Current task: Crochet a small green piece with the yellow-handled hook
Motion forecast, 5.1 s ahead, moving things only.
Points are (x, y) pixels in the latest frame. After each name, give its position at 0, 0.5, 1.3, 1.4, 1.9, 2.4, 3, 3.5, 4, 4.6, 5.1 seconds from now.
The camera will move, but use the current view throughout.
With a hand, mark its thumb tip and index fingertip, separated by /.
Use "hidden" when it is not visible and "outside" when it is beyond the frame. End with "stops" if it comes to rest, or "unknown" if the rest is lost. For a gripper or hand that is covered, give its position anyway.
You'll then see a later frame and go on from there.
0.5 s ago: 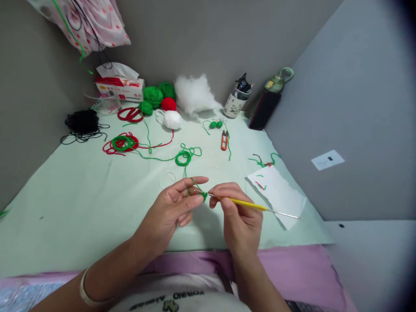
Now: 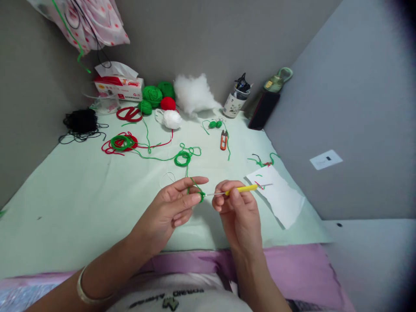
yellow-handled crochet hook: (241, 190) (249, 197) (229, 246) (259, 213) (245, 213) (248, 194) (218, 245) (243, 214) (239, 203) (246, 194) (238, 233)
right hand: (230, 188)/(222, 190) (226, 193)/(219, 193) (210, 210)/(199, 204) (228, 202)/(216, 198) (220, 201)/(213, 194) (230, 192)/(221, 193) (207, 211)/(195, 202) (212, 204)/(203, 198) (217, 196)/(208, 197) (230, 191)/(217, 195) (210, 212)/(198, 205)

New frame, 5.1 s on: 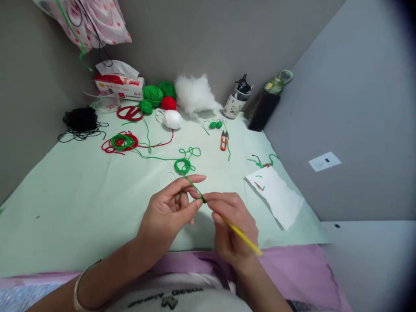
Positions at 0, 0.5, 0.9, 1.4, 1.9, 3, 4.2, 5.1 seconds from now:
yellow-handled crochet hook: (240, 234) (244, 207) (257, 206) (245, 198) (257, 215) (234, 227) (261, 214) (251, 208)
left hand: (206, 200)/(205, 179) (211, 199)/(209, 182) (205, 194)/(208, 182) (206, 196)/(209, 185) (202, 201)/(206, 187) (208, 196)/(205, 178) (205, 198)/(206, 185) (209, 198)/(208, 180)
right hand: (212, 213)/(200, 206) (218, 196)/(209, 195) (227, 198)/(220, 195) (225, 193)/(216, 193) (228, 207)/(215, 204) (207, 206)/(198, 197) (232, 206)/(218, 203) (227, 198)/(216, 197)

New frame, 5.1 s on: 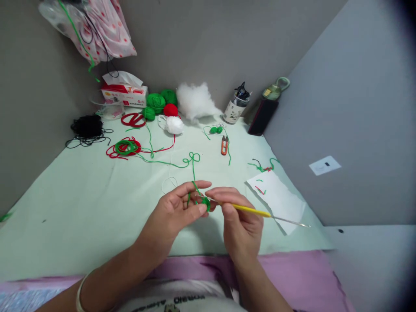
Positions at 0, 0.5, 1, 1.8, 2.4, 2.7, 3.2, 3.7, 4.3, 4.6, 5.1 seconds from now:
yellow-handled crochet hook: (250, 210) (256, 206) (244, 201) (254, 204) (253, 206) (251, 206) (245, 200) (253, 220) (223, 252) (243, 210) (248, 208)
small green crochet piece with yarn: (206, 204) (199, 199) (204, 203) (198, 200) (199, 202) (201, 203) (203, 204) (200, 205) (204, 203) (203, 206) (199, 202)
left hand: (210, 201)/(209, 183) (204, 196)/(206, 185) (206, 200)/(206, 181) (202, 193)/(202, 189) (204, 195)/(203, 195) (206, 197)/(204, 198) (208, 203)/(204, 182) (202, 200)/(201, 185) (205, 200)/(206, 183) (207, 203)/(208, 185) (203, 195)/(202, 185)
right hand: (227, 201)/(216, 199) (230, 200)/(223, 198) (222, 197)/(214, 195) (234, 196)/(224, 194) (232, 198)/(222, 197) (229, 199)/(220, 198) (226, 197)/(215, 198) (224, 210)/(214, 207) (209, 215)/(197, 207) (219, 203)/(209, 202) (225, 201)/(216, 199)

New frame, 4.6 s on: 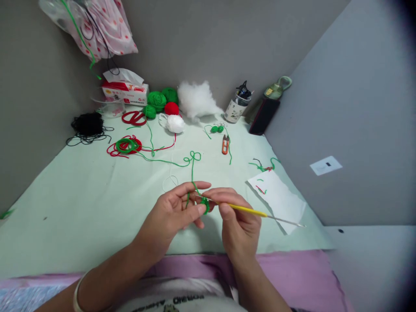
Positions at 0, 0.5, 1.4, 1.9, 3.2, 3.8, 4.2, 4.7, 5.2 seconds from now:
yellow-handled crochet hook: (246, 210) (251, 207) (253, 242) (254, 226) (256, 208) (256, 210) (255, 215) (252, 210) (245, 210)
left hand: (209, 202)/(210, 184) (205, 194)/(204, 184) (203, 201)/(204, 185) (205, 196)/(201, 180) (206, 197)/(200, 196) (207, 200)/(201, 199) (208, 200)/(203, 200) (214, 205)/(210, 192) (211, 204)/(205, 182)
right hand: (222, 202)/(211, 201) (228, 200)/(219, 199) (220, 220)/(208, 213) (222, 213)/(213, 205) (237, 202)/(224, 201) (233, 203)/(221, 202) (227, 206)/(216, 205) (227, 202)/(217, 202) (220, 203)/(213, 203)

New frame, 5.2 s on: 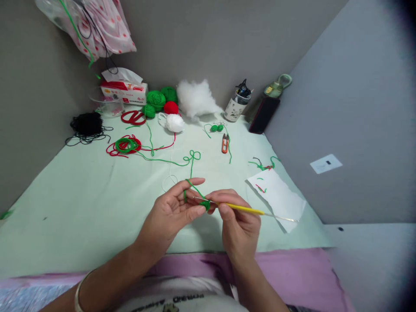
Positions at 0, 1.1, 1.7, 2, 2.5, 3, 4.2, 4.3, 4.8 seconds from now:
yellow-handled crochet hook: (244, 209) (255, 223) (258, 209) (249, 204) (247, 200) (245, 204) (251, 198) stops
left hand: (211, 203)/(204, 181) (206, 197)/(207, 183) (206, 192)/(208, 183) (211, 205)/(209, 186) (209, 201)/(210, 181) (211, 203)/(209, 183) (209, 200)/(208, 183) (210, 203)/(207, 182) (208, 208)/(206, 180)
right hand: (219, 203)/(212, 202) (224, 208)/(213, 202) (230, 200)/(222, 198) (225, 199)/(217, 198) (232, 194)/(221, 196) (224, 199)/(215, 198) (238, 193)/(227, 199) (238, 194)/(227, 199) (237, 195)/(227, 203)

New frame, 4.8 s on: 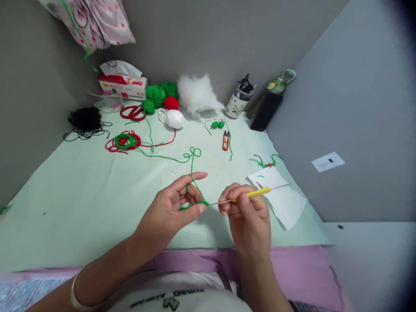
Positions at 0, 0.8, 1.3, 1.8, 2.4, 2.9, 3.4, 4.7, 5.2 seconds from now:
yellow-handled crochet hook: (252, 194) (251, 196) (251, 241) (249, 206) (246, 203) (253, 194) (259, 230) (256, 202) (248, 207)
left hand: (209, 204)/(207, 175) (209, 198)/(207, 178) (206, 200)/(205, 178) (212, 196)/(211, 179) (213, 197)/(212, 181) (206, 197)/(209, 184) (205, 197)/(206, 183) (207, 194)/(210, 180) (213, 198)/(211, 177)
right hand: (239, 191)/(229, 200) (238, 192)/(225, 198) (219, 219)/(206, 211) (225, 195)/(214, 195) (225, 196)/(217, 196) (238, 193)/(223, 196) (226, 214)/(214, 205) (235, 197)/(224, 197) (225, 199)/(217, 198)

